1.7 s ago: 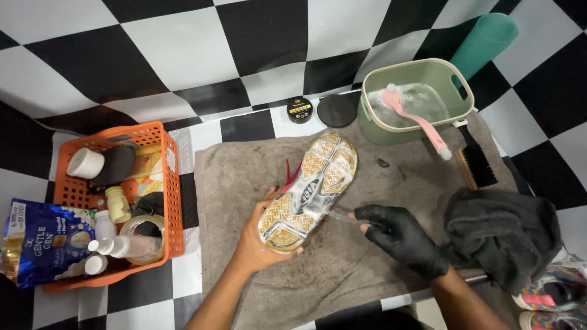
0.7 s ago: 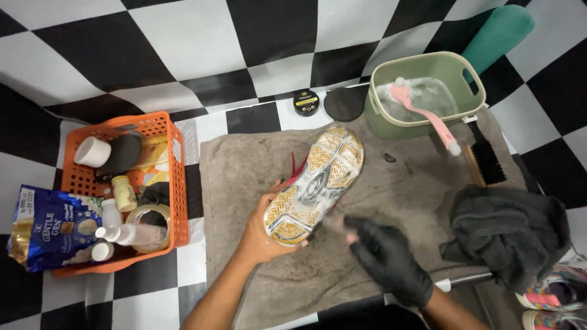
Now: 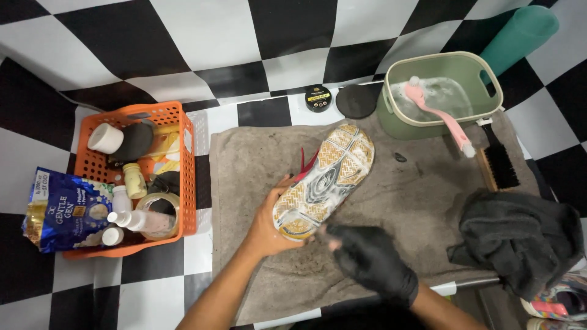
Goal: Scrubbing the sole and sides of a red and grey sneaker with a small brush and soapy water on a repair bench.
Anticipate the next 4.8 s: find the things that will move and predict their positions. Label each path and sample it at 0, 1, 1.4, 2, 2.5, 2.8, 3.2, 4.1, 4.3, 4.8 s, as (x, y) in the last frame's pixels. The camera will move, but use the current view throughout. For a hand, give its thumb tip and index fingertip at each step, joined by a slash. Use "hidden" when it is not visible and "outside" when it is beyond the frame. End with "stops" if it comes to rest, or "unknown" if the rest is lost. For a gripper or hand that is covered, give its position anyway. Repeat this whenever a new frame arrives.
clear toothbrush: (325, 235) (325, 230) (343, 214) (343, 224) (351, 235) (329, 227) (360, 229) (340, 212) (333, 211) (369, 203)
right hand: (332, 248)/(324, 231) (343, 243)/(332, 230) (352, 226)/(344, 210) (360, 235)/(353, 222) (368, 248)/(356, 233) (346, 237)/(336, 226) (379, 239)/(369, 227) (356, 225)/(347, 209) (342, 221)/(339, 205) (378, 217)/(379, 204)

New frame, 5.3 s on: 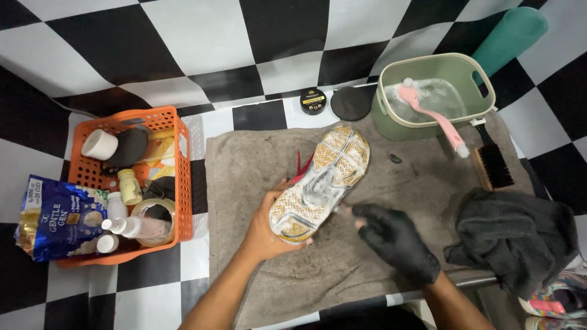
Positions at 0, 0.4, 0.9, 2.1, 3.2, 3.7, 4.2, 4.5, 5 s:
clear toothbrush: (345, 212) (340, 211) (359, 184) (373, 196) (385, 157) (398, 181) (427, 176) (398, 202) (402, 208)
left hand: (312, 242)/(290, 198) (311, 242)/(289, 198) (312, 242)/(289, 198) (311, 243)/(289, 199) (312, 243)/(290, 198) (311, 239)/(289, 194) (309, 238)/(287, 192) (299, 228)/(279, 188) (302, 234)/(281, 188)
right hand: (357, 220)/(352, 206) (352, 220)/(347, 206) (368, 196)/(366, 180) (384, 205)/(382, 192) (389, 164)/(389, 152) (419, 199)/(414, 177) (450, 198)/(443, 172) (410, 213)/(414, 186) (511, 235)/(512, 205)

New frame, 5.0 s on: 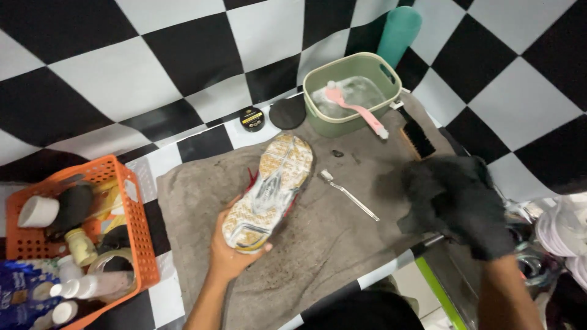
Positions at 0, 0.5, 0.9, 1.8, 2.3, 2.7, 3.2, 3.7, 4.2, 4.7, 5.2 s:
red and grey sneaker: (269, 192) (270, 193) (278, 170) (266, 209) (258, 217) (286, 169) (283, 163) (270, 199) (279, 189) (276, 182) (267, 205)
dark grey cloth: (442, 192) (384, 185) (243, 224) (279, 187) (275, 181) (248, 235) (261, 207) (288, 160) (257, 196) (271, 222) (281, 171)
left hand: (267, 245)/(238, 207) (273, 247)/(241, 205) (268, 249)/(238, 201) (269, 249)/(248, 202) (270, 246)/(247, 203) (274, 246)/(254, 209) (274, 249)/(256, 214) (273, 247)/(249, 204) (276, 245)/(253, 211) (268, 239)/(249, 201) (277, 243)/(249, 208)
right hand: (442, 195)/(437, 169) (458, 232)/(450, 233) (241, 263)/(230, 251) (297, 196)/(290, 180) (268, 221)/(255, 202) (272, 283)/(235, 264) (282, 213)/(260, 199) (275, 155)/(273, 135) (268, 206)/(257, 188) (295, 245)/(281, 233) (293, 177)/(288, 171)

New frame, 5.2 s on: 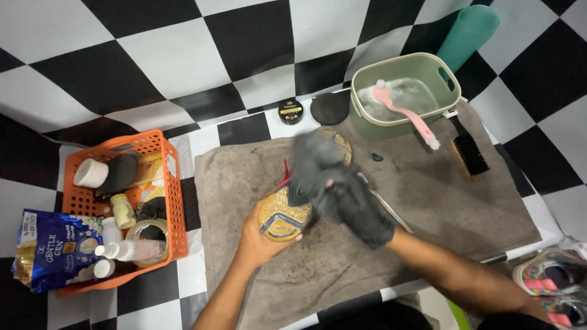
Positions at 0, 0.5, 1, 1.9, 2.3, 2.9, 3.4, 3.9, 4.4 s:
red and grey sneaker: (295, 200) (281, 184) (298, 187) (308, 167) (283, 169) (278, 200) (279, 198) (282, 200) (282, 202)
dark grey cloth: (316, 170) (466, 220) (472, 208) stops
pink long-handled brush: (406, 112) (406, 112) (406, 112) (443, 88) (427, 102) (439, 113) (432, 115) (331, 179) (328, 185)
left hand: (300, 239)/(277, 200) (246, 207)/(246, 192) (242, 167)/(258, 186) (290, 141)/(277, 152) (251, 150)/(250, 133) (271, 176)/(274, 158) (261, 169)/(273, 166) (253, 174)/(270, 168) (261, 171)/(261, 171)
right hand: (327, 177)/(322, 170) (494, 212)/(481, 197) (425, 124)/(438, 95) (463, 129)/(462, 110) (452, 142)/(443, 122) (458, 139)/(459, 125) (451, 144)/(448, 134) (367, 194)/(360, 177) (357, 198)/(354, 181)

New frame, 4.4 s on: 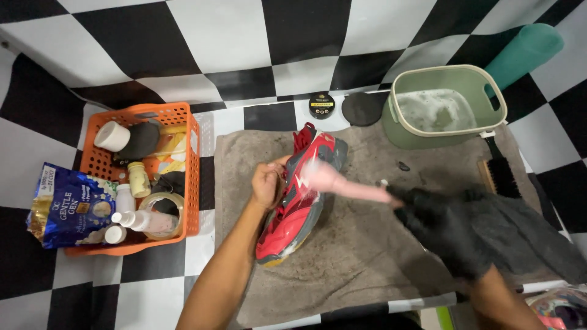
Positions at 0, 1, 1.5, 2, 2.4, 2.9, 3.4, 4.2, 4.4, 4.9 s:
pink long-handled brush: (355, 190) (357, 163) (413, 124) (451, 117) (475, 106) (568, 65) (457, 132) (337, 188) (331, 195) (326, 175)
left hand: (282, 163)/(283, 163) (276, 162)/(289, 147) (275, 164)/(293, 154) (276, 166)/(286, 166) (277, 165)/(289, 159) (276, 167)/(287, 165) (273, 164)/(293, 160) (269, 162)/(301, 156) (254, 160)/(308, 166) (243, 158)/(300, 170)
right hand: (386, 209)/(385, 190) (384, 190)/(384, 174) (443, 154)/(449, 134) (468, 125)/(461, 131) (504, 117)/(491, 109) outside (491, 157)/(491, 140) (376, 199)/(367, 183) (370, 200)/(362, 185) (360, 196)/(354, 178)

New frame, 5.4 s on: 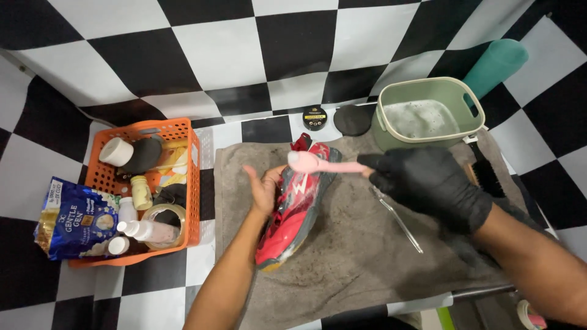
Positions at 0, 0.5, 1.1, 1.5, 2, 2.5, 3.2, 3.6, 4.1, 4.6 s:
red and grey sneaker: (294, 204) (293, 203) (293, 202) (294, 203) (293, 202) (292, 204) (294, 205) (295, 206) (285, 186) (280, 192)
pink long-handled brush: (335, 167) (344, 170) (356, 156) (356, 161) (336, 172) (342, 160) (452, 110) (459, 132) (408, 167) (327, 221)
left hand: (243, 167)/(305, 171) (251, 169)/(301, 162) (250, 169)/(300, 161) (251, 169)/(300, 161) (251, 169)/(298, 159) (248, 171)/(302, 161) (264, 166)/(293, 166) (266, 166)/(289, 167) (275, 146)/(283, 155) (287, 164)/(292, 154)
right hand: (374, 186)/(362, 167) (378, 196)/(372, 179) (388, 174)/(386, 159) (387, 175)/(384, 164) (367, 186)/(364, 171) (373, 184)/(375, 174) (482, 126)/(473, 112) (483, 154)/(479, 138) (444, 191)/(433, 187) (352, 254)/(343, 226)

